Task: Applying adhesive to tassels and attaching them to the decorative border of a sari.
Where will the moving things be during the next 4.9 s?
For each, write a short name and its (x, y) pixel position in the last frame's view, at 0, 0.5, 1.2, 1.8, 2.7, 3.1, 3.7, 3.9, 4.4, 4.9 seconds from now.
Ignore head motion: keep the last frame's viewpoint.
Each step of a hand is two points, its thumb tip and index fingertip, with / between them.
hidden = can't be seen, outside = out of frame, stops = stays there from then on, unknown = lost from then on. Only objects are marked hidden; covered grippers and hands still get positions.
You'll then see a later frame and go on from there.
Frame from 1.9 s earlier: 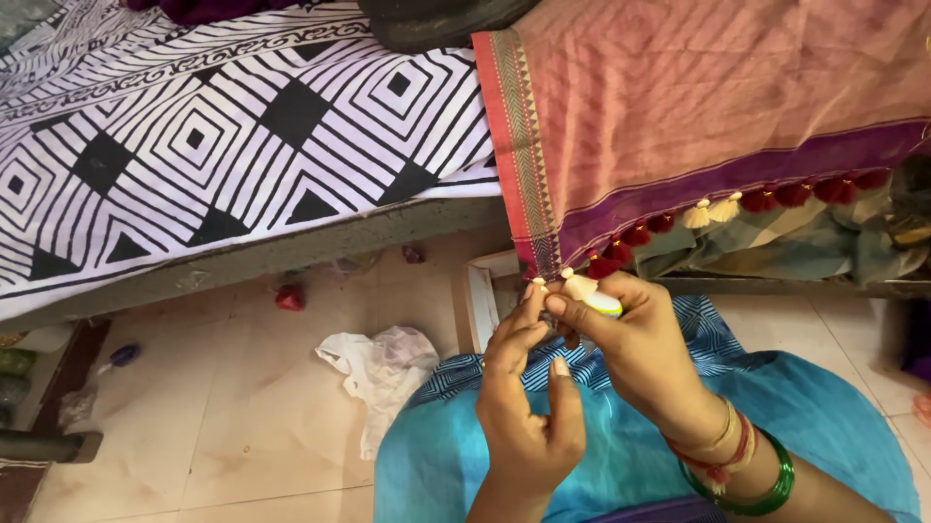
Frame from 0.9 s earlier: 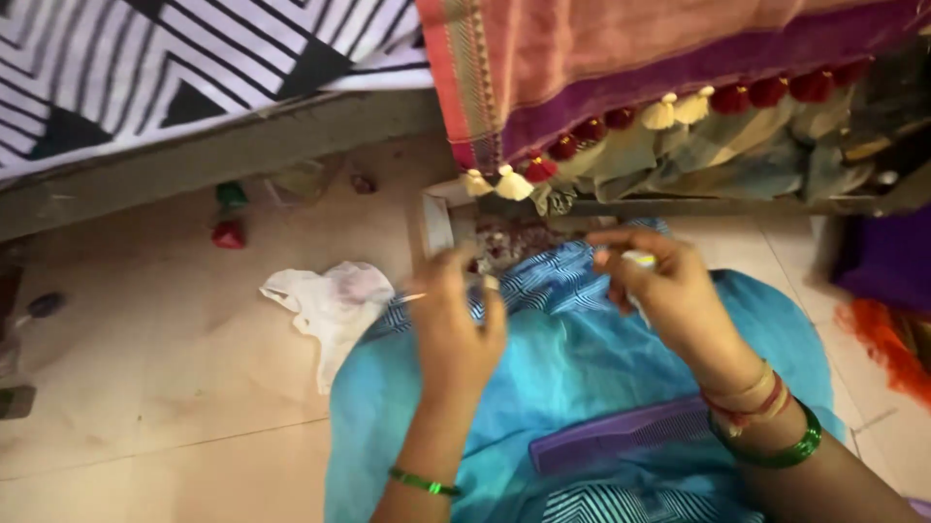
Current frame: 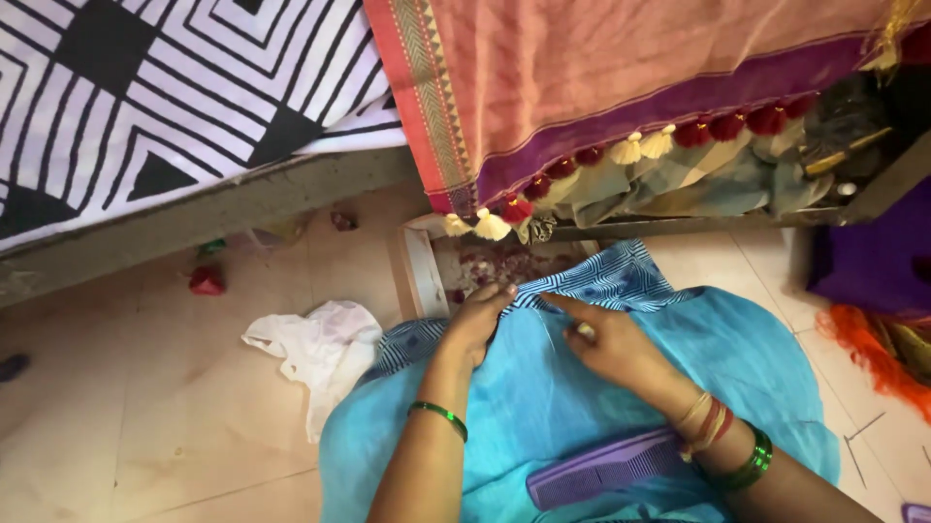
small glue bottle with yellow base: (585, 333) hidden hidden hidden (605, 336) (577, 348) (610, 283) (607, 283) (596, 284) (618, 286)
peach sari with purple tasselled border: (611, 80) (611, 80) (611, 80) (611, 80) (611, 80) (611, 80) (657, 52) (667, 54) (660, 59) (659, 65)
left hand: (512, 287)/(522, 294) (513, 281)/(518, 283) (511, 286)/(517, 292) (506, 288)/(512, 286) (501, 288)/(502, 283) (506, 291)/(504, 284) (528, 252)/(515, 235) (532, 252)/(526, 244) (530, 257)/(521, 241) (534, 254)/(521, 234)
right hand: (566, 333)/(545, 292) (559, 326)/(530, 300) (567, 341)/(540, 315) (570, 352)/(545, 331) (579, 341)/(562, 327) (564, 358)/(550, 320) (577, 291)/(546, 235) (572, 293)/(543, 243) (577, 295)/(538, 239) (583, 290)/(551, 240)

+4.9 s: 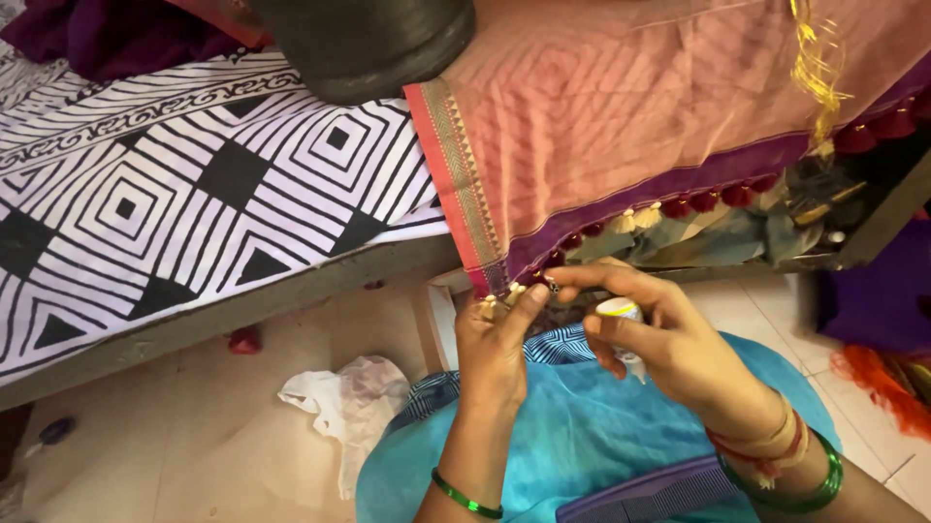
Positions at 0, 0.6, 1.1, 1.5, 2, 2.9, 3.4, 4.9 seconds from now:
small glue bottle with yellow base: (620, 320) (604, 328) (661, 348) (681, 340) (647, 276) (654, 278) (636, 279) (691, 271)
peach sari with purple tasselled border: (640, 123) (646, 125) (651, 118) (634, 128) (622, 131) (612, 137) (620, 136) (617, 131)
left hand: (539, 291)/(525, 273) (540, 291)/(530, 274) (558, 285)/(541, 270) (564, 280)/(549, 260) (577, 292)/(567, 270) (569, 293)/(561, 272) (571, 296)/(558, 271) (587, 284)/(578, 263)
right hand: (587, 325)/(555, 279) (586, 338)/(551, 276) (652, 359)/(622, 289) (695, 331)/(639, 293) (654, 292)/(676, 255) (657, 297)/(684, 262) (644, 297)/(661, 259) (679, 290)/(725, 260)

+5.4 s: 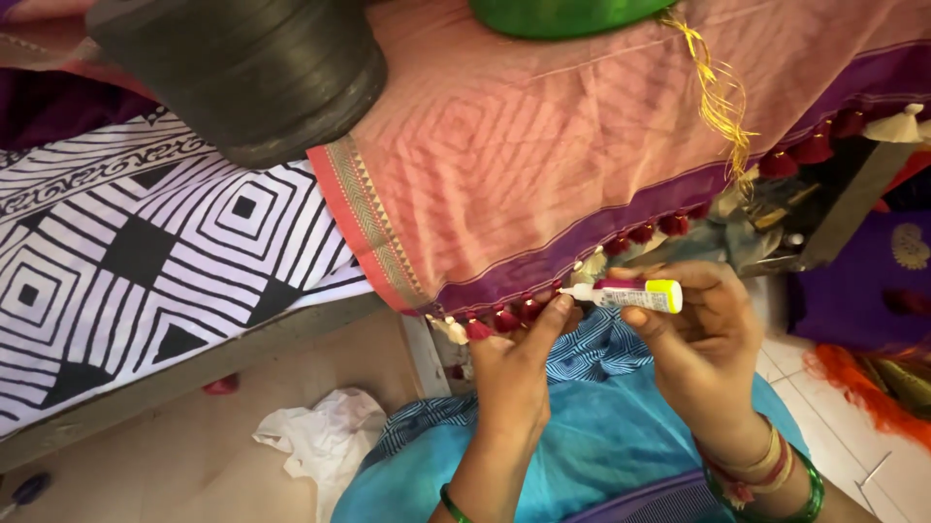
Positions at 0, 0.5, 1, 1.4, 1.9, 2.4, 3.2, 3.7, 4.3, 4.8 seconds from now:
small glue bottle with yellow base: (630, 295) (626, 299) (639, 293) (651, 289) (646, 290) (647, 290) (646, 289) stops
left hand: (561, 299)/(551, 282) (557, 301)/(548, 281) (561, 301)/(547, 278) (580, 290)/(573, 274) (578, 293)/(573, 279) (578, 293)/(571, 282) stops
right hand: (632, 311)/(655, 279) (629, 318)/(649, 287) (640, 310)/(662, 280) stops

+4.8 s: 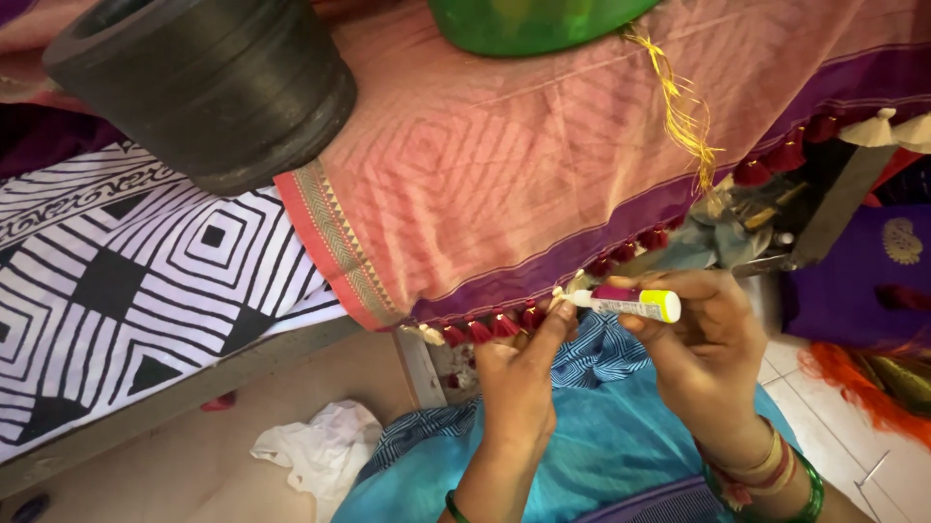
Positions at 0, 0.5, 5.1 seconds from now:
small glue bottle with yellow base: (627, 302) (626, 303) (848, 348)
peach sari with purple tasselled border: (531, 167) (530, 168) (501, 180)
left hand: (562, 309)/(555, 293) (562, 310)/(555, 298) (593, 468)/(581, 465)
right hand: (631, 315)/(653, 287) (631, 316)/(651, 288) (888, 323)/(874, 318)

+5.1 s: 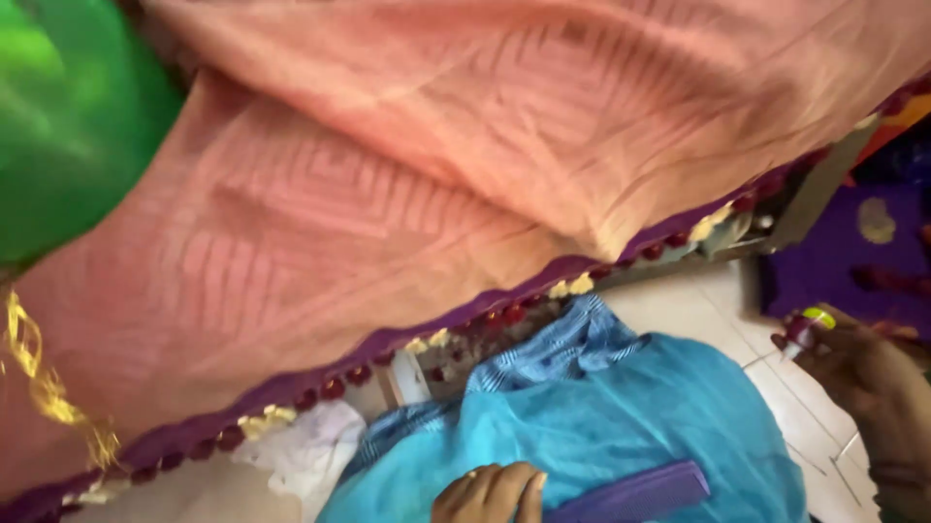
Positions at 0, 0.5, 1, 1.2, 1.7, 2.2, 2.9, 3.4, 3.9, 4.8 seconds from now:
small glue bottle with yellow base: (804, 331) (679, 339) (510, 349) (424, 354) (139, 428) (143, 454) (163, 455) (176, 451) (200, 420) (220, 417)
peach sari with purple tasselled border: (436, 182) (436, 182) (264, 250) (231, 255) (165, 265) (178, 267) (191, 266) (201, 267) (212, 255) (220, 255)
left hand: (533, 473)/(521, 470) (472, 418)/(469, 425) (98, 494)/(151, 395) (79, 516)/(134, 426) outside/(65, 466) (111, 504)/(95, 464) (125, 500)/(101, 462) (134, 500)/(115, 462) (178, 466)/(169, 445) (178, 477)/(171, 452)

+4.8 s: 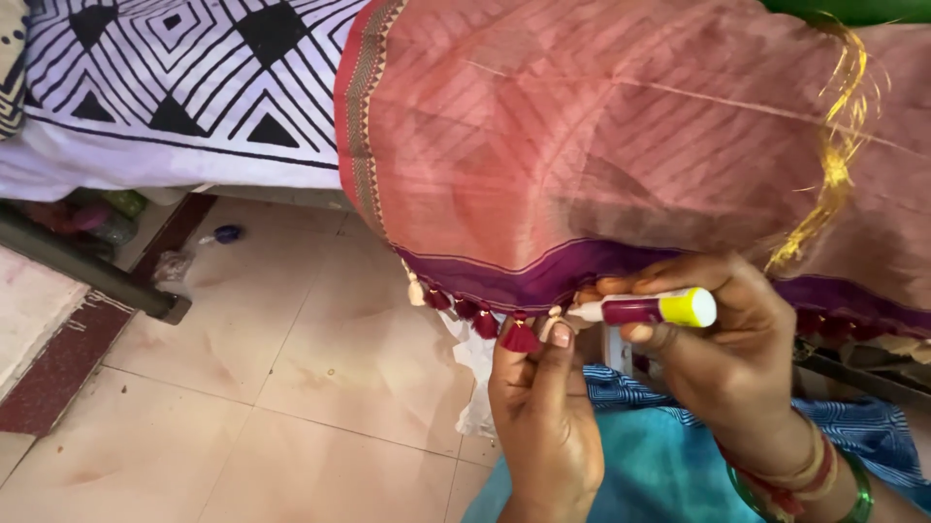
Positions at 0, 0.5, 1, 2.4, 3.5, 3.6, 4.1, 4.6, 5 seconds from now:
small glue bottle with yellow base: (647, 308) (614, 413) (733, 511) outside outside outside outside stops
peach sari with purple tasselled border: (618, 153) (742, 177) stops
left hand: (557, 334)/(552, 308) (584, 382)/(613, 379) (741, 456)/(760, 465) outside outside outside outside stops
right hand: (631, 327)/(654, 295) (667, 435)/(628, 413) outside outside outside outside outside outside outside

